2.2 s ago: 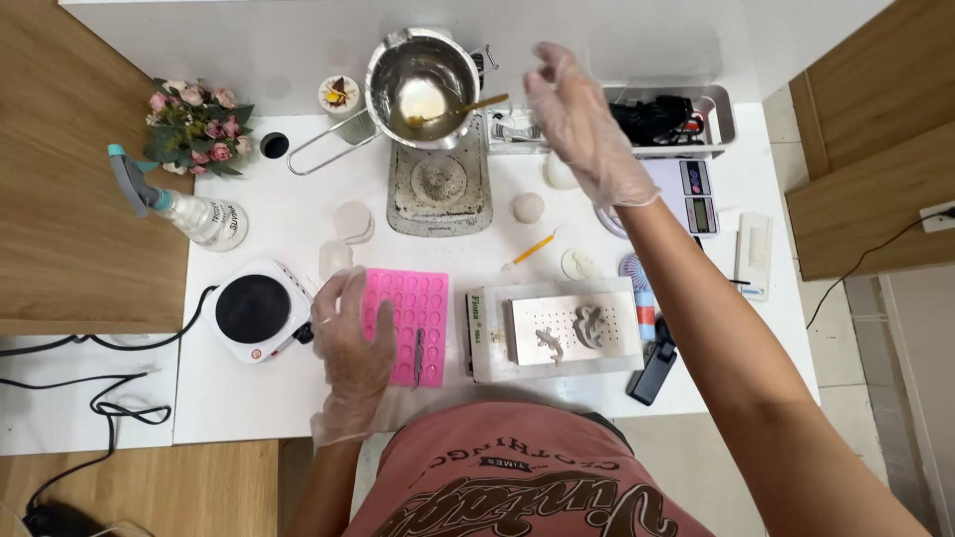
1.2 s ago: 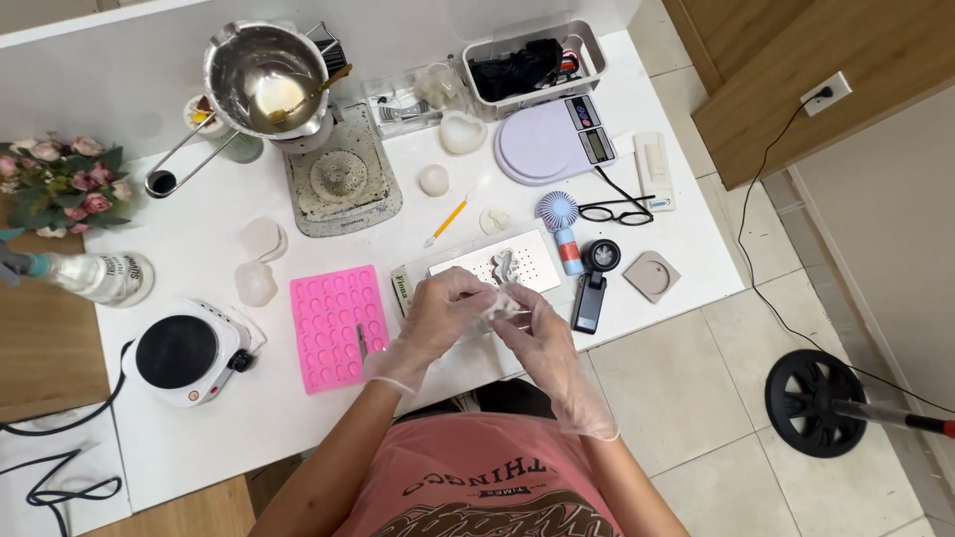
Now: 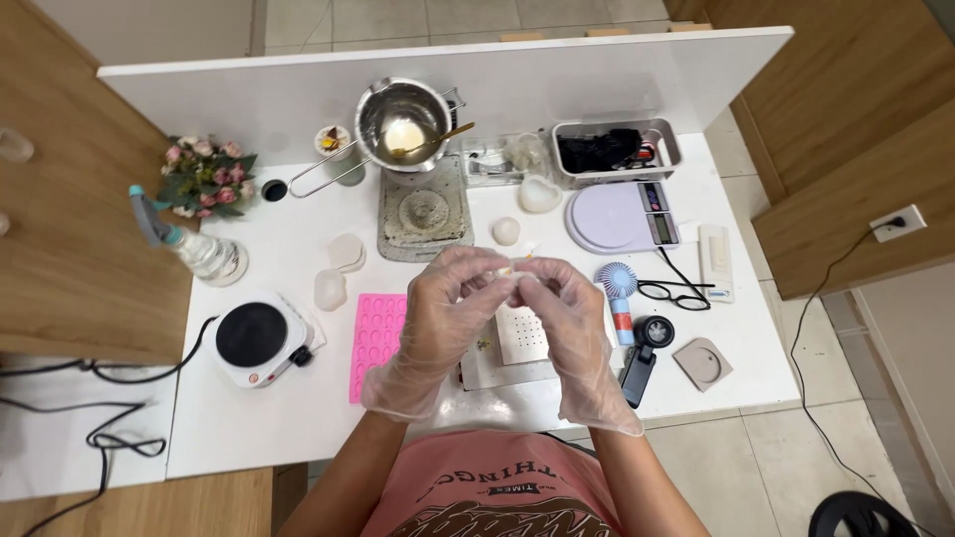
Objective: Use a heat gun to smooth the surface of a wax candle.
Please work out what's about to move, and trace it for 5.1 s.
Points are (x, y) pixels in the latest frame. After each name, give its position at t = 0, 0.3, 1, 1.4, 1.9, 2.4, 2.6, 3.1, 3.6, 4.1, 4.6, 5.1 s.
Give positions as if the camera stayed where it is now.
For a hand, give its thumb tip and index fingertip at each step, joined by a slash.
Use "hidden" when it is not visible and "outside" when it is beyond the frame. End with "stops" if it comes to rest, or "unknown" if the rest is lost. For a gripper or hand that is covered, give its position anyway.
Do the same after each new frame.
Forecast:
small white wax figurine: (507, 274) (482, 268) (492, 264) (480, 253) (429, 284) (440, 285) (501, 288) (515, 319) (532, 333) stops
round white candle in translucent mold: (506, 231) (506, 231) (506, 231) (506, 231) (506, 231) (506, 231) (506, 231) (506, 231) (506, 231) (508, 232) (493, 255) (516, 274)
left hand: (510, 286)/(507, 263) (478, 278)/(482, 257) (487, 273)/(490, 259) (422, 245)/(451, 229) (361, 264)/(444, 230) (368, 266)/(446, 250) (345, 273)/(412, 258) (314, 306)/(378, 287) (196, 478)/(252, 414) (237, 513)/(279, 458) (463, 265)/(457, 251) (486, 261)/(499, 249)
right hand: (523, 282)/(514, 271) (496, 270)/(490, 258) (497, 265)/(499, 262) (496, 261)/(494, 255) (450, 287)/(442, 262) (459, 288)/(456, 290) (511, 293)/(509, 290) (530, 323)/(530, 309) (542, 251)/(548, 235) (507, 237)/(512, 224) (491, 287)/(477, 233) (535, 264)/(510, 252)

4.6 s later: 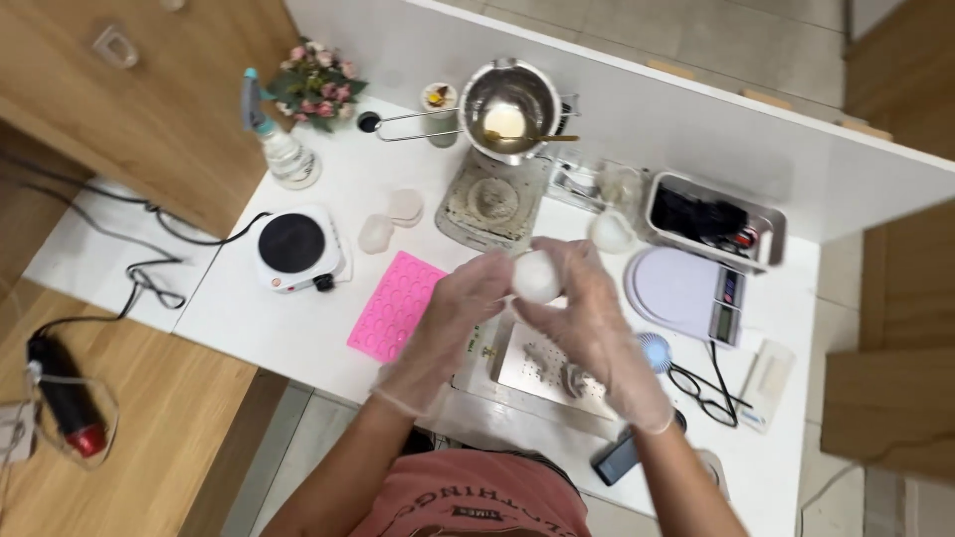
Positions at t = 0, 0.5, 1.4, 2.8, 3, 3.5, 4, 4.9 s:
round white candle in translucent mold: (536, 276) (548, 305) (523, 300) (431, 305) (439, 312) (441, 349) (395, 346) (362, 357)
black handheld blower (heat gun): (624, 453) (624, 453) (624, 453) (661, 445) (692, 456) (565, 403) (439, 436) (380, 453)
left hand: (501, 272)/(505, 256) (525, 279)/(545, 272) (531, 302)/(542, 277) (414, 292)/(427, 290) (412, 296)/(431, 294) (425, 331)/(453, 325) (383, 334)/(416, 322) (348, 349)/(384, 350)
right hand: (520, 306)/(531, 247) (571, 304)/(553, 281) (545, 300)/(542, 293) (640, 453)/(651, 463) (667, 470)/(668, 467) (519, 450)/(536, 422) (377, 479)/(408, 444) outside/(381, 502)

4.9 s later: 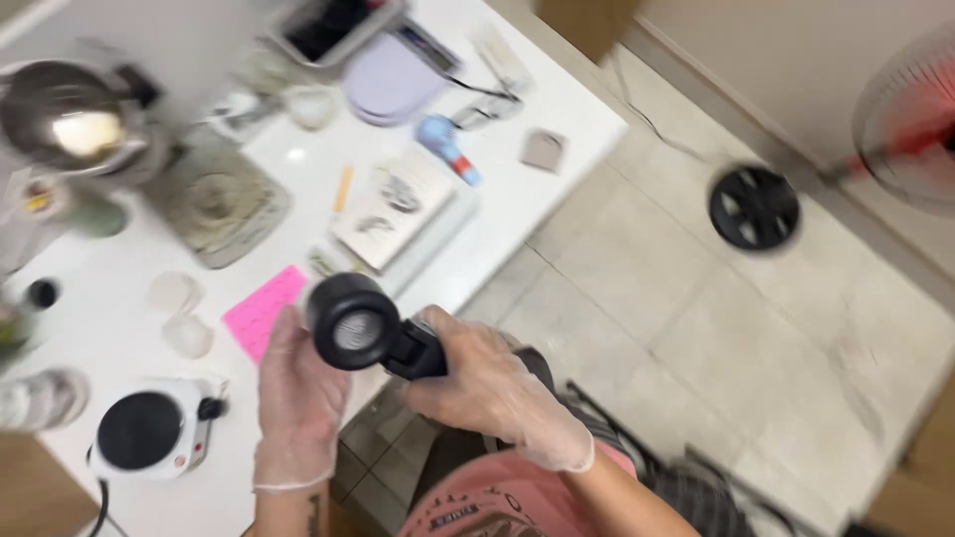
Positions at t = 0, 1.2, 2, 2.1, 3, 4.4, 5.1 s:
round white candle in translucent mold: (306, 306) (378, 311) (414, 496) (401, 525) outside outside outside
black handheld blower (heat gun): (386, 337) (470, 349) outside outside outside outside outside
left hand: (286, 307)/(319, 291) (343, 327)/(363, 290) (371, 535)/(385, 476) outside/(393, 489) outside outside/(401, 526) outside/(415, 532)
right hand: (417, 392)/(416, 354) (493, 404)/(481, 358) outside/(556, 513) outside outside outside outside

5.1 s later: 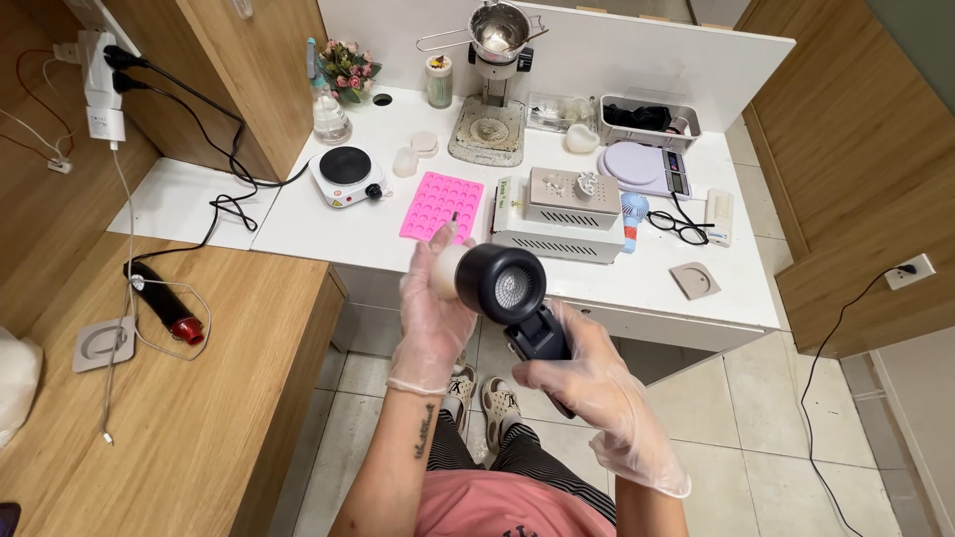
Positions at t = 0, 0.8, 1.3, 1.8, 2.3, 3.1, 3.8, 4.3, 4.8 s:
left hand: (418, 241)/(451, 228) (419, 247)/(447, 240) (423, 256)/(457, 244) (415, 243)/(454, 234) (414, 244)/(460, 229) (449, 247)/(480, 241) (417, 247)/(452, 233) (416, 248)/(451, 234) (421, 249)/(459, 237)
right hand: (522, 370)/(521, 331) (519, 367)/(519, 327) (514, 369)/(513, 328) (514, 371)/(508, 326) (518, 365)/(516, 325) (518, 359)/(520, 327) (523, 355)/(540, 319) (522, 356)/(537, 322) (519, 359)/(532, 321)

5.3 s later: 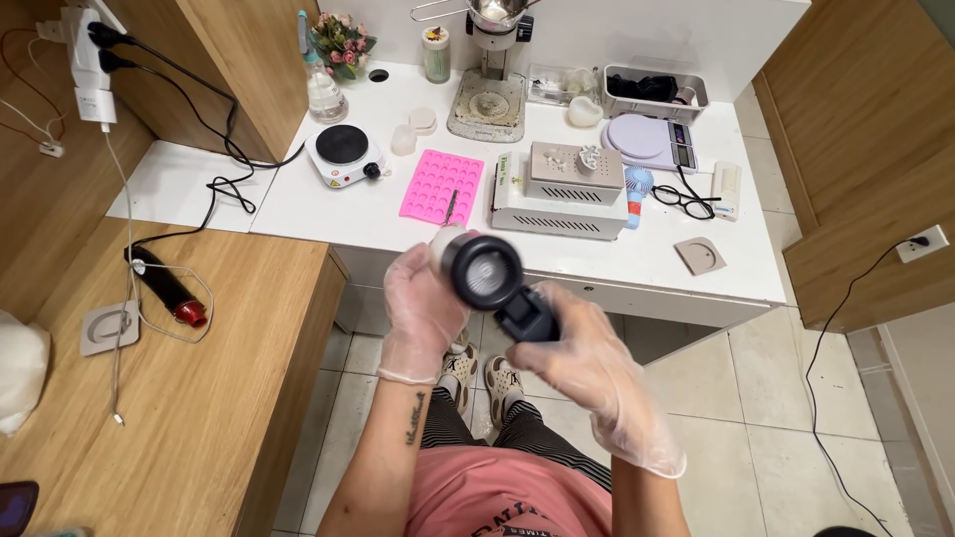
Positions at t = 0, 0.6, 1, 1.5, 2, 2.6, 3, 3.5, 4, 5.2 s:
black handheld blower (heat gun): (507, 297) (488, 305) (482, 312) (493, 302) (519, 281) (528, 287) (524, 282) (530, 274) (511, 292) (512, 285)
left hand: (422, 242)/(466, 224) (441, 235)/(463, 225) (417, 235)/(464, 230) (413, 238)/(452, 230) (413, 242)/(455, 229) (396, 234)/(431, 223) (426, 232)/(466, 224) (437, 234)/(475, 226) (434, 234)/(476, 229) (448, 237)/(476, 231)
right hand: (514, 356)/(527, 310) (503, 364)/(511, 323) (502, 371)/(508, 321) (506, 365)/(511, 321) (522, 346)/(528, 312) (532, 347)/(541, 301) (527, 340)/(534, 303) (531, 339)/(539, 307) (522, 350)/(533, 322) (518, 342)/(533, 310)

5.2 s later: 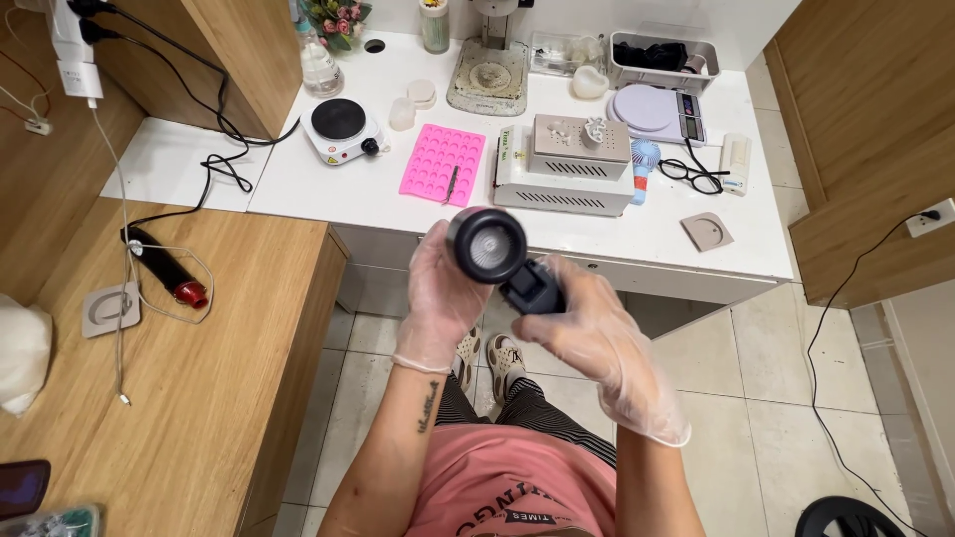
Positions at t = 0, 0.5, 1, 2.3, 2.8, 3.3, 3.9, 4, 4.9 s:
round white candle in translucent mold: hidden hidden hidden (455, 241) (457, 242) (458, 241) (436, 239) (435, 237) (444, 225)
black handheld blower (heat gun): (512, 268) (501, 278) (507, 274) (540, 262) (538, 263) (536, 266) (525, 272) (519, 274) (539, 267)
left hand: (445, 219)/(474, 212) (434, 219)/(475, 209) (434, 217)/(473, 210) (424, 221)/(462, 208) (424, 220)/(460, 210) (427, 220)/(456, 204) (398, 214)/(436, 207) (402, 214)/(429, 207) (448, 232)/(425, 195)
right hand: (519, 327)/(534, 294) (515, 332)/(528, 294) (518, 328)/(539, 279) (543, 322)/(545, 291) (527, 305)/(525, 273) (531, 289)/(522, 279) (535, 275)/(504, 293) (530, 277)/(499, 297) (547, 265)/(519, 286)

